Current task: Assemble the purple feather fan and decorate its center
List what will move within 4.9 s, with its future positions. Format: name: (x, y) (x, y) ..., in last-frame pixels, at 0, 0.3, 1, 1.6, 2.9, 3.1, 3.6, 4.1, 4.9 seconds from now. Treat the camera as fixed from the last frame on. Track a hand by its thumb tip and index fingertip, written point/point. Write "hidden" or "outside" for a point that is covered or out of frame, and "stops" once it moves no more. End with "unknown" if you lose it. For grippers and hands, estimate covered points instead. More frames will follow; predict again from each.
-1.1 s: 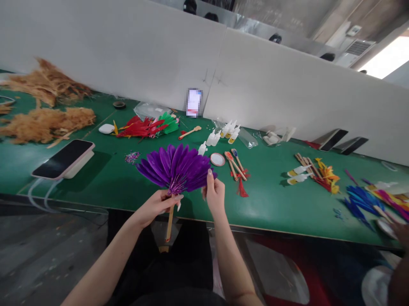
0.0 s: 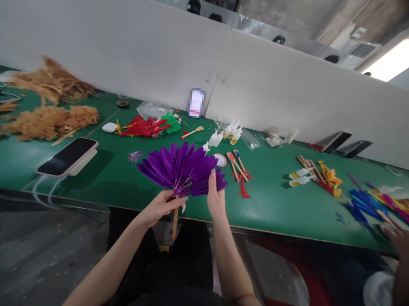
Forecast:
purple feather fan: (181, 181) (182, 182) (183, 184) (183, 185) (184, 180) (187, 178) (201, 170) (187, 181) (187, 184)
left hand: (187, 198)/(181, 208) (188, 201)/(182, 211) (191, 203)/(185, 213) (190, 203)/(185, 214) (190, 197)/(190, 205) (192, 196)/(193, 202) (196, 193)/(201, 196) (174, 199)/(176, 204) (178, 213)/(168, 227)
right hand: (211, 172)/(205, 166) (211, 173)/(209, 165) (204, 168)/(203, 161) (200, 176)/(206, 162) (199, 194)/(188, 188) (184, 220)/(176, 214) (184, 208)/(183, 215) (180, 209)/(183, 223) (178, 223)/(177, 231)

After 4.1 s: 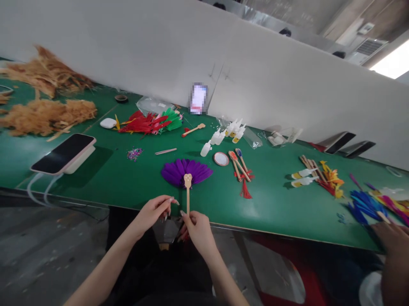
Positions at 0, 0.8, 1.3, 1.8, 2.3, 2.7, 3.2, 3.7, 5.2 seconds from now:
pink tweezers: (166, 151) (166, 151) (166, 151) (166, 151) (166, 151) (166, 151) (166, 143) (177, 138) (189, 152)
left hand: (175, 199)/(177, 204) (179, 214)/(168, 228) (188, 220)/(184, 231) (179, 221)/(180, 224) (164, 136)/(166, 143) (171, 145)/(165, 144) (168, 142)/(165, 144) (184, 139)/(178, 141) (187, 151)/(191, 148)
right hand: (181, 210)/(184, 224) (179, 224)/(178, 232) (192, 220)/(188, 223) (200, 208)/(197, 212) (216, 144)/(210, 146) (208, 147)/(202, 148) (202, 149)/(194, 151) (202, 148)/(195, 153) (203, 153)/(194, 142)

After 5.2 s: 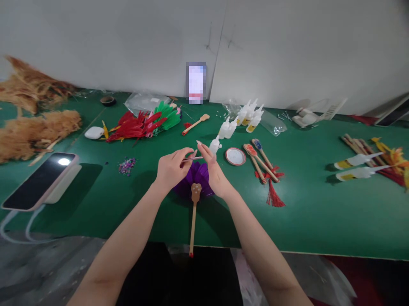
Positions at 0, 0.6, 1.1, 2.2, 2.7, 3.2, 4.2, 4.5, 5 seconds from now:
pink tweezers: (191, 158) (193, 162) (194, 165) (169, 105) (180, 110) (176, 114) (183, 150) (198, 157) (186, 141)
left hand: (188, 157)/(193, 152) (189, 160)/(194, 152) (193, 162)/(193, 158) (210, 123)/(206, 159) (222, 128)/(227, 164) (220, 139)/(231, 162) (225, 134)/(241, 134) (211, 150)/(231, 140) (199, 142)/(207, 153)
right hand: (210, 159)/(195, 143) (195, 171)/(191, 146) (192, 177)/(190, 147) unknown

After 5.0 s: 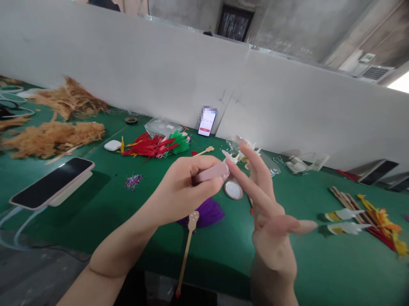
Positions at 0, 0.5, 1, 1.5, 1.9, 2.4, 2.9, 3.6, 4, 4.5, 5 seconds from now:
pink tweezers: (208, 175) (204, 178) (200, 180) (198, 191) (197, 180) (204, 179) (200, 174) (218, 186) (221, 184) (219, 172) (206, 173)
left hand: (216, 178)/(221, 187) (221, 178)/(229, 183) (225, 178)/(228, 187) (227, 187)/(230, 200) (230, 177)/(235, 194) (229, 177)/(231, 191) (228, 177)/(234, 190) (247, 193)/(242, 199) (239, 191)/(230, 195) (249, 177)/(229, 197) (233, 167)/(240, 163)
right hand: (298, 225)/(226, 161) (337, 234)/(229, 161) (338, 197)/(231, 164) (327, 195)/(232, 162) (336, 192)/(237, 159) (332, 216)/(227, 161) (324, 227)/(238, 161) (250, 187)/(250, 190) (258, 180)/(251, 190) (270, 177)/(252, 192) (263, 174)/(245, 194)

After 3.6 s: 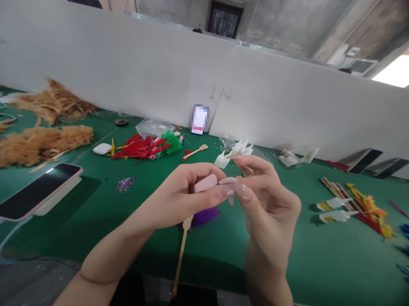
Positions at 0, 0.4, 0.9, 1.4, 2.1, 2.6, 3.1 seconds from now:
pink tweezers: (203, 184) (207, 183) (203, 171) (190, 172) (189, 172) (190, 171) (208, 192)
left hand: (232, 190)/(228, 196) (226, 188)/(216, 193) (232, 174)/(215, 196) (216, 165)/(225, 160) (215, 164)/(226, 163) (216, 165)/(222, 166) (223, 180)/(215, 189)
right hand: (234, 184)/(232, 187) (243, 177)/(235, 187) (253, 173)/(237, 188) (247, 170)/(230, 191) (243, 167)/(224, 191) (232, 173)/(224, 193) (232, 174)/(224, 193)

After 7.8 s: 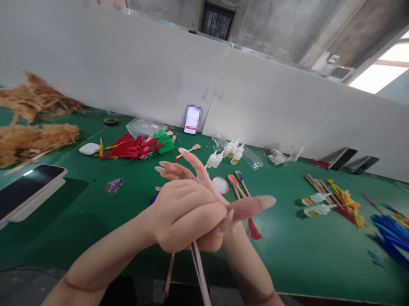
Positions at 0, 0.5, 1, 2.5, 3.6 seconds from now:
pink tweezers: (199, 270) (212, 271) (214, 258) (134, 184) (135, 172)
left hand: (214, 208)/(216, 216) (216, 206)/(234, 198) (216, 201)/(227, 195) (145, 164)/(150, 160) (150, 163)/(154, 178)

